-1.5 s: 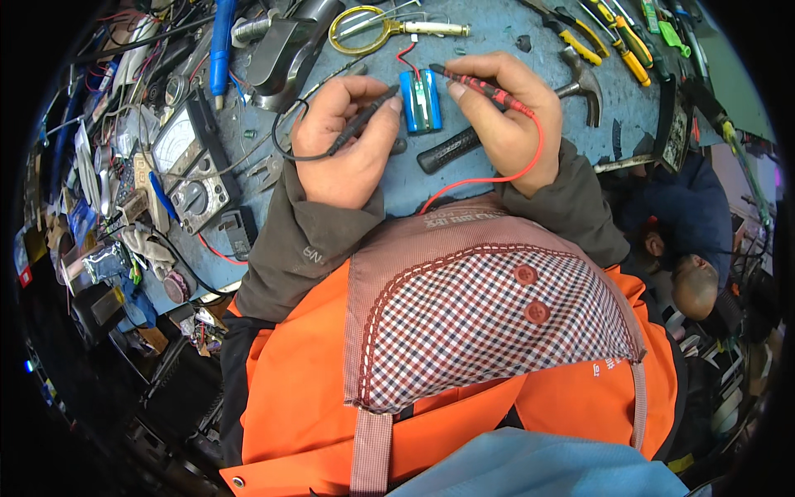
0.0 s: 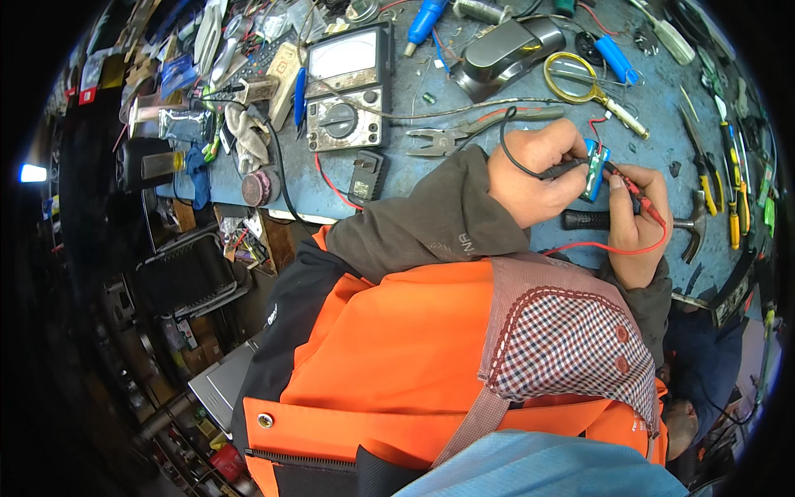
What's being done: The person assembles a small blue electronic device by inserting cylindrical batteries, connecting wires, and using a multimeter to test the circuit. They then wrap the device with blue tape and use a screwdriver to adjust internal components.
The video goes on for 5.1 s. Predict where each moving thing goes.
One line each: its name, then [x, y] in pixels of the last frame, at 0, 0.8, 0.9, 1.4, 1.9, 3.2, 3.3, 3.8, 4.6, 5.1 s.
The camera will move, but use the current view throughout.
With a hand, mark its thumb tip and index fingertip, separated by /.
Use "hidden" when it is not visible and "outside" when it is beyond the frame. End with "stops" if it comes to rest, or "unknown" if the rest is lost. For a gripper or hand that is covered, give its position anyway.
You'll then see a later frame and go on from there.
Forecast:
black multimeter probe: [565, 166] [568, 167] [564, 165] [532, 149] [495, 96] [300, 94] stops
red multimeter probe: [631, 188] [632, 187] [639, 195] [646, 207] [532, 127] [391, 63] stops
left hand: [582, 174]/[580, 162] [583, 174]/[581, 159] [581, 174]/[581, 160] [569, 152]/[581, 124] [507, 120]/[522, 88] outside outside outside outside outside
right hand: [617, 181]/[617, 173] [616, 178]/[618, 170] [614, 178]/[616, 171] [629, 191]/[644, 184] [597, 227]/[605, 222] [615, 254]/[620, 243] [615, 254]/[620, 244] [622, 264]/[629, 251] [618, 267]/[627, 255] [625, 271]/[631, 255]

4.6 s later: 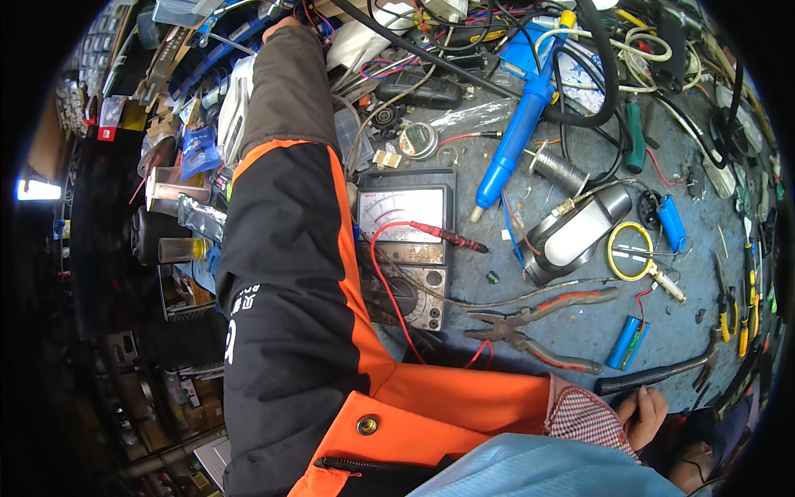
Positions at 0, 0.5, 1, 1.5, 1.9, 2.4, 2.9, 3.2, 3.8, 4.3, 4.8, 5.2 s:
blue battery pack with green circuit board and wires: [627, 343] [627, 343] [627, 343] [627, 343] [627, 343] [627, 343] [627, 343] [627, 343] [627, 343] [620, 326] [659, 304] [612, 317]
roll of blue heat-shrink wrap: hidden hidden hidden hidden [266, 57] [574, 342] [586, 384] [582, 381] [582, 399] [575, 363] [579, 340] [578, 367]
left hand: [296, 27]/[289, 27] [299, 28]/[289, 23] [294, 30]/[281, 21] [293, 34]/[281, 21] [241, 48]/[239, 56] [592, 324]/[586, 296] [608, 357]/[598, 340] [580, 383]/[584, 348] [585, 381]/[592, 361] [593, 340]/[596, 326] [595, 310]/[599, 302] [585, 327]/[611, 300]
right hand: [635, 397]/[645, 391] [641, 400]/[649, 391] [635, 395]/[643, 388] [630, 389]/[640, 383] [633, 378]/[642, 376] [628, 398]/[655, 380] [611, 385]/[617, 378] [613, 381]/[619, 378] [622, 397]/[623, 385] [649, 317]/[631, 304] [658, 333]/[675, 298] [623, 344]/[642, 314]

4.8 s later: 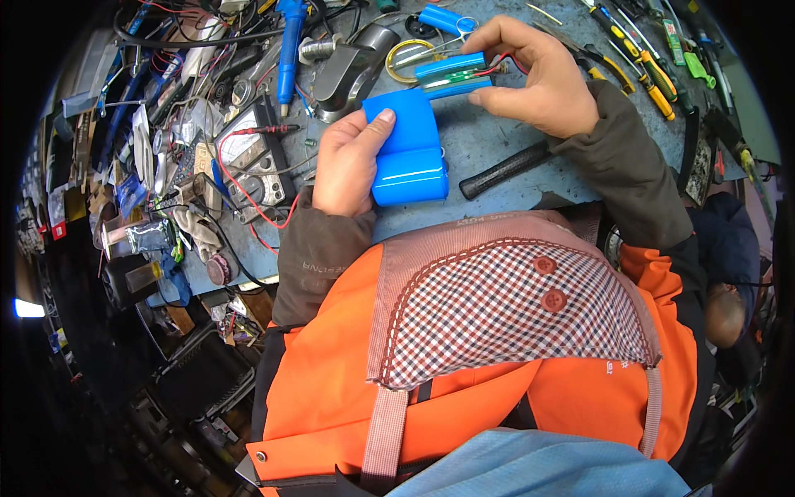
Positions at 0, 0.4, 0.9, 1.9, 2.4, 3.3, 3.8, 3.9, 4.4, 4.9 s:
blue battery pack with green circuit board and wires: [452, 75] [419, 113] [434, 85] [449, 108] stops
roll of blue heat-shrink wrap: [407, 152] [427, 178] [420, 174] [423, 186] [428, 190] [421, 185] [406, 210] [414, 204] [410, 210] [376, 188]
left hand: [394, 115]/[410, 113] [400, 135]/[419, 105] [408, 136]/[418, 109] [431, 147]/[434, 144] [435, 150]/[438, 147] [442, 198]/[452, 145] [440, 222]/[462, 172] [439, 201]/[444, 164] [421, 199]/[438, 160] [396, 200]/[386, 124]
right hand: [477, 99]/[459, 58] [448, 130]/[441, 92] [454, 115]/[453, 77] [447, 143]/[411, 129] [443, 150]/[417, 137] [443, 156]/[443, 144] [452, 182]/[440, 173] [465, 189]/[447, 180] [438, 226]/[437, 207] [415, 221]/[413, 202]

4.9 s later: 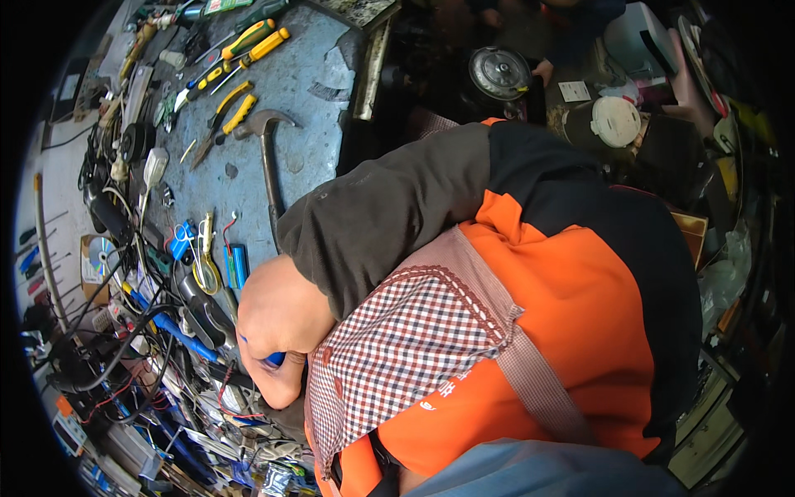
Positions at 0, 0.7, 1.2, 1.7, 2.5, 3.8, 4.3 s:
blue battery pack with green circuit board and wires: [235, 266] [235, 266] [233, 256] [220, 293] [228, 316] [236, 289] [222, 273]
roll of blue heat-shrink wrap: [270, 358] [276, 340] [280, 337] stops
left hand: [295, 340]/[245, 317] [311, 341]/[270, 319] [283, 326]/[258, 303] [251, 317]/[258, 307] [276, 324]/[249, 295] [273, 331]/[241, 292] [279, 323]/[258, 298]
right hand: [286, 357]/[282, 344] [251, 306]/[220, 318] [245, 242]/[222, 241] [234, 290]/[217, 279] [214, 304]/[236, 298] [234, 283]/[233, 276] [232, 275]/[211, 276]

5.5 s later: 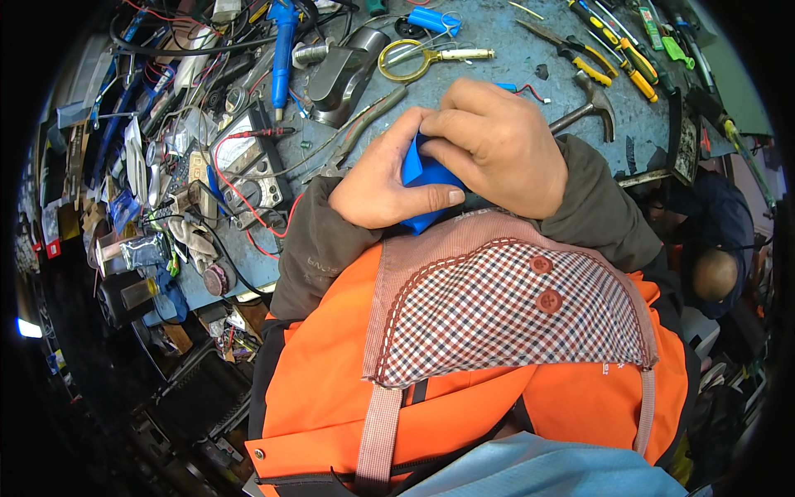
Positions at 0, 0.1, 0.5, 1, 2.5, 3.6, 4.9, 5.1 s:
roll of blue heat-shrink wrap: [426, 180] [427, 180] [427, 180] [426, 183] [432, 180] [435, 195] [438, 204] [437, 191]
plain blue wrapped battery pack: [434, 21] [434, 21] [434, 21] [434, 21] [465, 44] [431, 149] [447, 166] [492, 75]
left hand: [462, 198]/[457, 134] [463, 197]/[457, 137] [463, 201]/[454, 148] [461, 203]/[452, 150] [461, 193]/[448, 145] [448, 177]/[452, 134] [449, 194]/[460, 138] [452, 196]/[458, 144]
right hand: [442, 151]/[444, 136] [446, 162]/[444, 147] [460, 178]/[453, 167] [455, 193]/[455, 181] [458, 61]/[444, 34] [462, 151]/[443, 134] [476, 175]/[454, 145] [519, 87]/[512, 62]

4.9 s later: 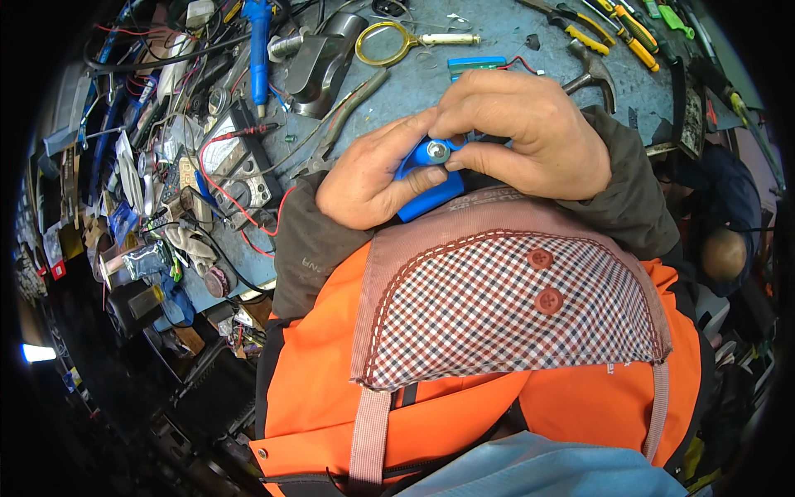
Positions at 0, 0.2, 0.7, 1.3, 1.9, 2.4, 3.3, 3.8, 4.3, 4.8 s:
roll of blue heat-shrink wrap: [429, 190] [427, 176] [425, 168] [419, 166] [293, 200] [124, 153] hidden hidden hidden hidden
plain blue wrapped battery pack: [435, 150] [475, 49] [515, 24] [522, 12] stops
left hand: [440, 179]/[448, 118] [443, 181]/[447, 125] [450, 181]/[451, 115] [424, 196]/[419, 143] [311, 223]/[263, 179] [124, 155]/[116, 162] [170, 73]/[165, 71] [152, 85]/[153, 82] [160, 78]/[153, 68] [156, 90]/[154, 82]
right hand: [466, 157]/[438, 128] [505, 59]/[496, 33] [517, 34]/[518, 3] [493, 168]/[476, 136] [417, 207]/[383, 141] [447, 183]/[431, 174] [434, 193]/[424, 181] [426, 198]/[416, 186] [420, 206]/[416, 188] [418, 206]/[414, 190]

